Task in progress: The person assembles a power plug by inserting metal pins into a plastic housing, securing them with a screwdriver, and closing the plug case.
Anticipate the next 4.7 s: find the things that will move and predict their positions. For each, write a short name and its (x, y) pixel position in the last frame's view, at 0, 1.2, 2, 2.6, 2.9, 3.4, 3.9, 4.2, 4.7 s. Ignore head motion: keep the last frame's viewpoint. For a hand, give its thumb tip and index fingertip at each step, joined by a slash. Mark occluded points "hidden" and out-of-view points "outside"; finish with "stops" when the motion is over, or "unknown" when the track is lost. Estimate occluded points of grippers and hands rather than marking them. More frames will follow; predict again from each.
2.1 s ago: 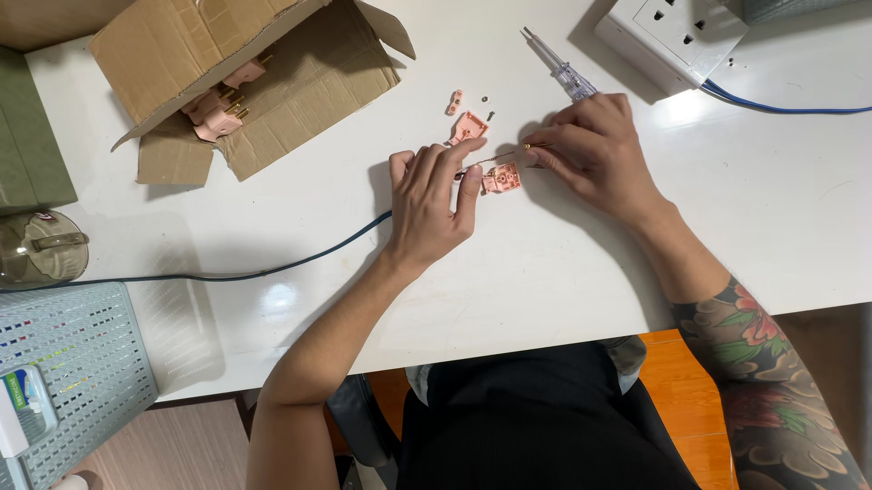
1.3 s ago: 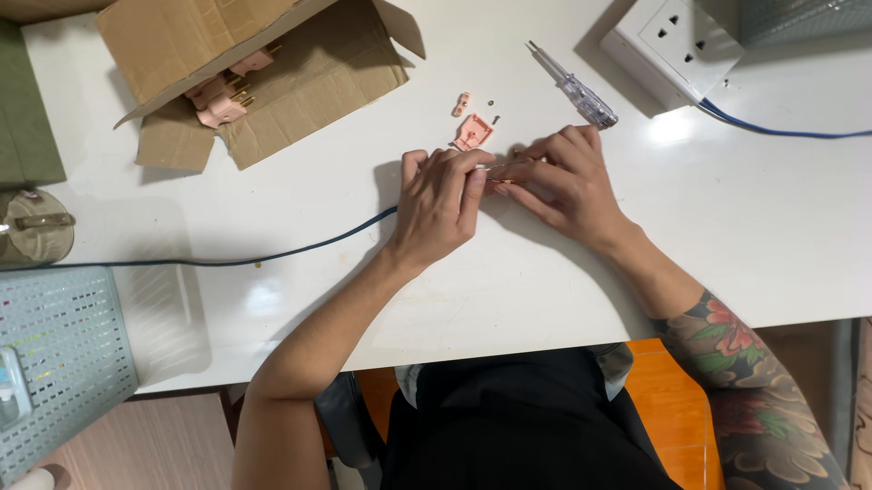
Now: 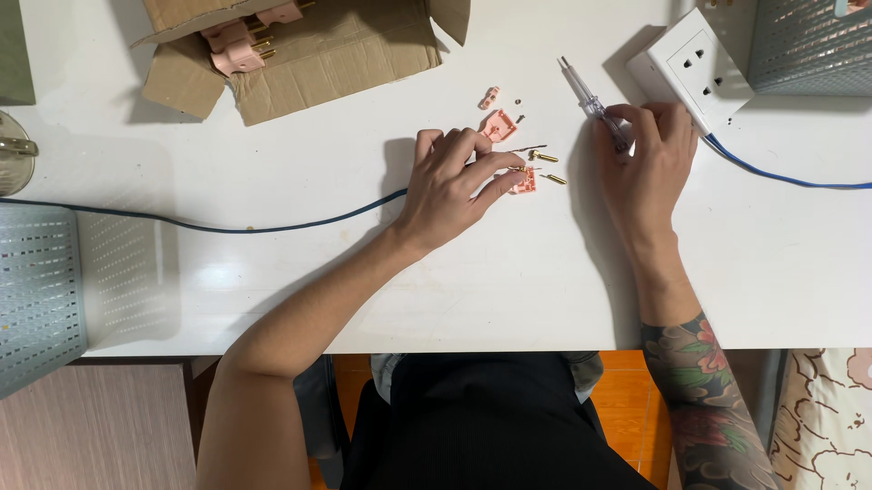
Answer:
clear-handled tester screwdriver: (594, 106) (595, 175) (581, 187) (579, 190) (582, 186) (580, 180) (579, 186) stops
left hand: (523, 174)/(520, 161) (516, 168)/(514, 164) (518, 168)/(514, 169) (520, 171)/(510, 172) (522, 171)/(511, 171) (521, 177)/(505, 171) (506, 169)/(503, 175) (519, 184)/(499, 178) (520, 185)/(502, 175)
right hand: (605, 120)/(617, 111) (581, 180)/(609, 167) (582, 200)/(624, 165) (583, 207)/(645, 167) (590, 204)/(640, 164) (594, 204)/(645, 149) (613, 194)/(631, 173) (610, 201)/(640, 171) (608, 197)/(633, 172)

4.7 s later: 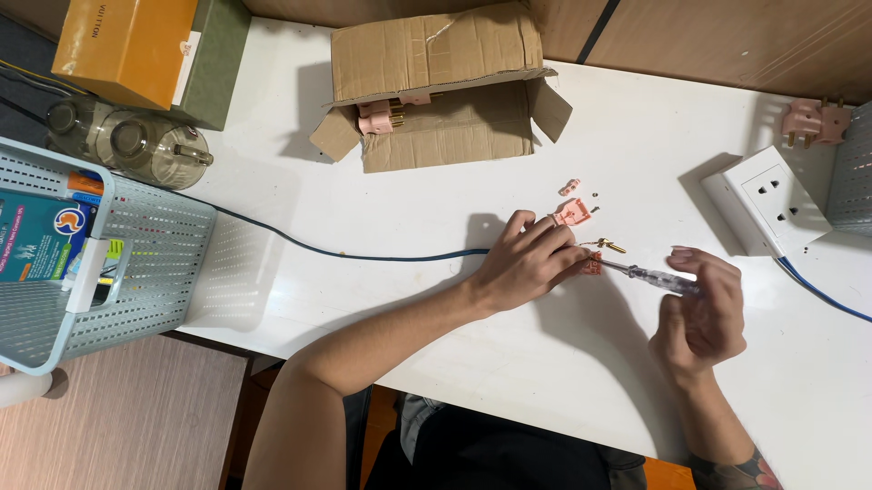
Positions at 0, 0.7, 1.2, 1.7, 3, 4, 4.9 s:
clear-handled tester screwdriver: (651, 276) (656, 275) (699, 239) (667, 204) (662, 209) stops
blue cable with stripped ends: (364, 257) (373, 254) (375, 254) (381, 254) (384, 248) stops
small brass terminal block: hidden hidden hidden (620, 218) (631, 226) hidden (600, 232)
left hand: (594, 263)/(578, 252) (597, 254)/(591, 247) (592, 249)/(585, 245) (590, 239)/(587, 231) (583, 220)/(624, 221) (622, 255)/(622, 247) (595, 236)/(601, 229)
right hand: (679, 291)/(708, 271) (683, 295)/(720, 260) (715, 254)/(743, 260) (676, 222)/(680, 203) (647, 235)/(650, 232) (637, 260)/(638, 246) (627, 241)/(628, 236)

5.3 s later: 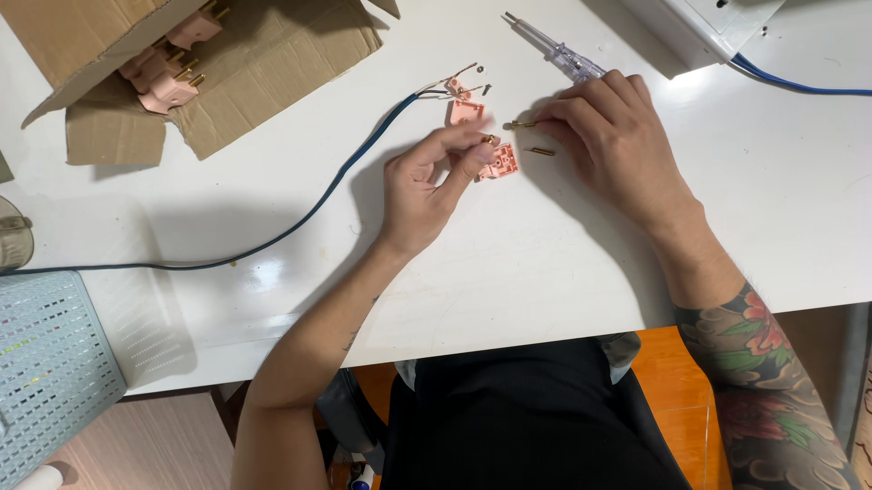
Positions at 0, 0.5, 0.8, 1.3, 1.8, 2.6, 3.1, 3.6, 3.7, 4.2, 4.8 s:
brass plug pin: (523, 124) (535, 127) (520, 146) (517, 148) (515, 147) (519, 142) (519, 141) (526, 138) stops
brass plug pin: (542, 151) (542, 151) (542, 151) (542, 151) (542, 151) (542, 151) (542, 151) (542, 151) (542, 151) (542, 143) (518, 146)
small brass terminal block: (508, 125) (508, 125) (508, 125) (508, 125) (508, 125) (508, 125) (508, 125) (508, 125) (507, 127) (501, 135) (493, 144)
small brass terminal block: (489, 139) (497, 143) (507, 150) (506, 150) (508, 150) (511, 143) (511, 142) hidden hidden hidden hidden
left hand: (486, 150)/(487, 124) (492, 151)/(496, 138) (498, 160)/(504, 139) (499, 160)/(505, 146) (502, 150)/(505, 143) (509, 167)/(504, 138) (509, 167)/(500, 143) (482, 126)/(509, 109) (459, 99)/(527, 94) (515, 100)/(517, 104) (487, 148)/(497, 136)
right hand: (549, 116)/(542, 117) (559, 112)/(556, 115) (539, 133)/(540, 132) (532, 132)/(542, 135) (526, 131)/(532, 132) (528, 125)/(534, 125) (527, 126)/(537, 122) (541, 157)/(555, 128) (540, 162)/(544, 132) (554, 138)/(557, 139) (538, 144)/(532, 138)

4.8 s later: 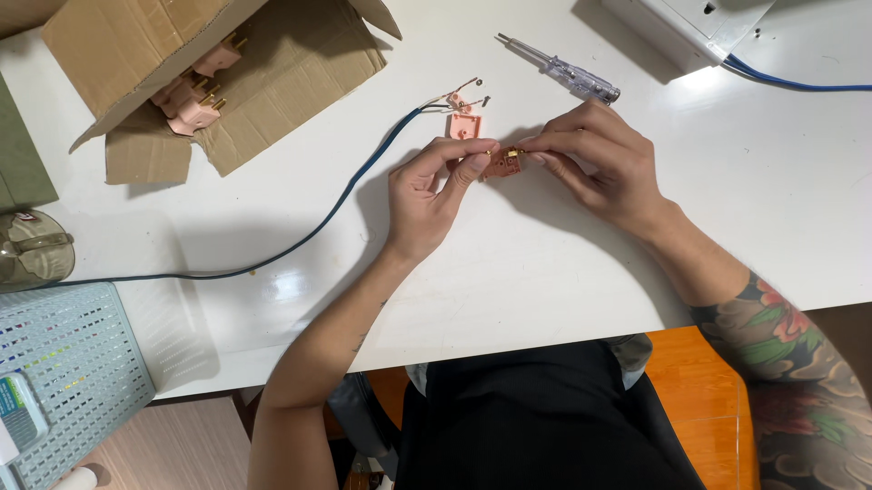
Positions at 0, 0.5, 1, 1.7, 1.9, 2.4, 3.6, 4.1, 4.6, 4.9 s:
pink plug housing base: (503, 165) (503, 165) (503, 165) (503, 165) (502, 162) (501, 155) stops
brass plug pin: (515, 152) (507, 152) (516, 125) (522, 146) (529, 152) hidden (515, 150) (515, 155) (525, 152) (525, 153)
small brass terminal block: (489, 151) (497, 153) (504, 124) (515, 144) hidden hidden hidden hidden hidden hidden
left hand: (483, 155)/(493, 144) (489, 159)/(494, 147) (493, 130)/(499, 120) (507, 148)/(512, 139) (524, 169)/(523, 164) (522, 164)/(518, 168) (505, 152)/(502, 151) (502, 160)/(502, 145) (429, 118)/(436, 107) (441, 106)/(434, 99)
right hand: (533, 149)/(527, 144) (517, 150)/(510, 145) (539, 120)/(528, 114) (534, 142)/(526, 131) (548, 153)/(539, 149) (537, 167)/(528, 158) (528, 150)/(519, 144) (527, 153)/(519, 149) (537, 148)/(528, 142) (537, 147)/(528, 141)

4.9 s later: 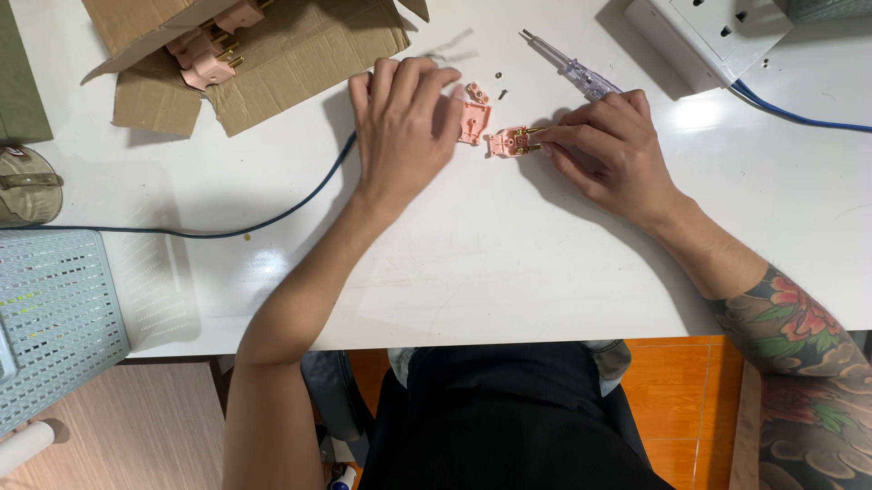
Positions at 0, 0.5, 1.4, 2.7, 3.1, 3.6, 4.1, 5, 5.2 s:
pink plug cover: (473, 122) (473, 122) hidden hidden (447, 113) (459, 125) (457, 116) stops
small pink clamp piece: (477, 94) (477, 92) (542, 134) (516, 137) (520, 138) (520, 138) (520, 138) hidden hidden
left hand: (459, 88)/(453, 82) (489, 93)/(473, 90) (542, 145)/(540, 147) (506, 158)/(506, 100) (458, 102)/(460, 86) (477, 113)/(459, 89) (480, 120)/(464, 87) (490, 126)/(475, 93) (494, 129)/(479, 98)
right hand: (547, 142)/(539, 135) (550, 143)/(538, 135) (531, 154)/(545, 115) (517, 151)/(519, 115) (594, 82)/(603, 51) (592, 85)/(597, 65) (587, 93)/(598, 66) stops

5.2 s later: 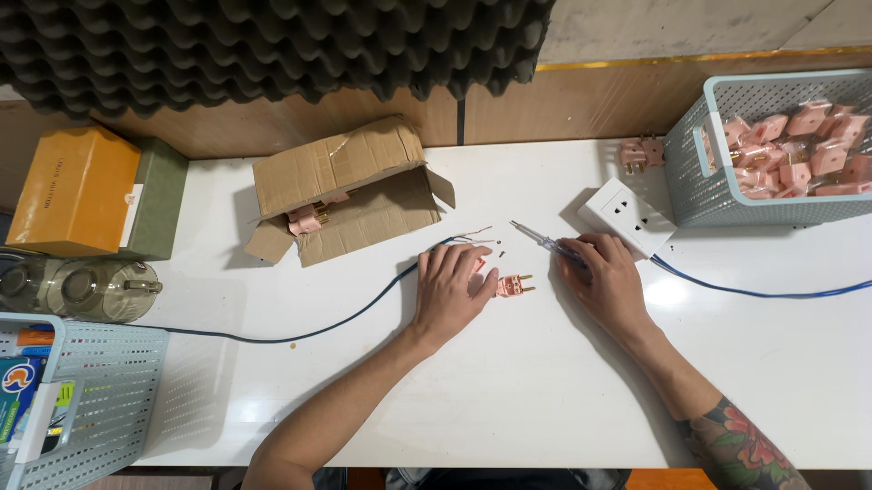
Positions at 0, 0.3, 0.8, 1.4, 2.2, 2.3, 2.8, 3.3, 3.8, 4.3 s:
left hand: (499, 273)/(489, 253) (505, 281)/(493, 257) (520, 301)/(508, 266) (524, 311)/(520, 273) (523, 306)/(519, 272) (522, 306)/(519, 272) (522, 307)/(514, 273) (522, 304)/(511, 271) stops

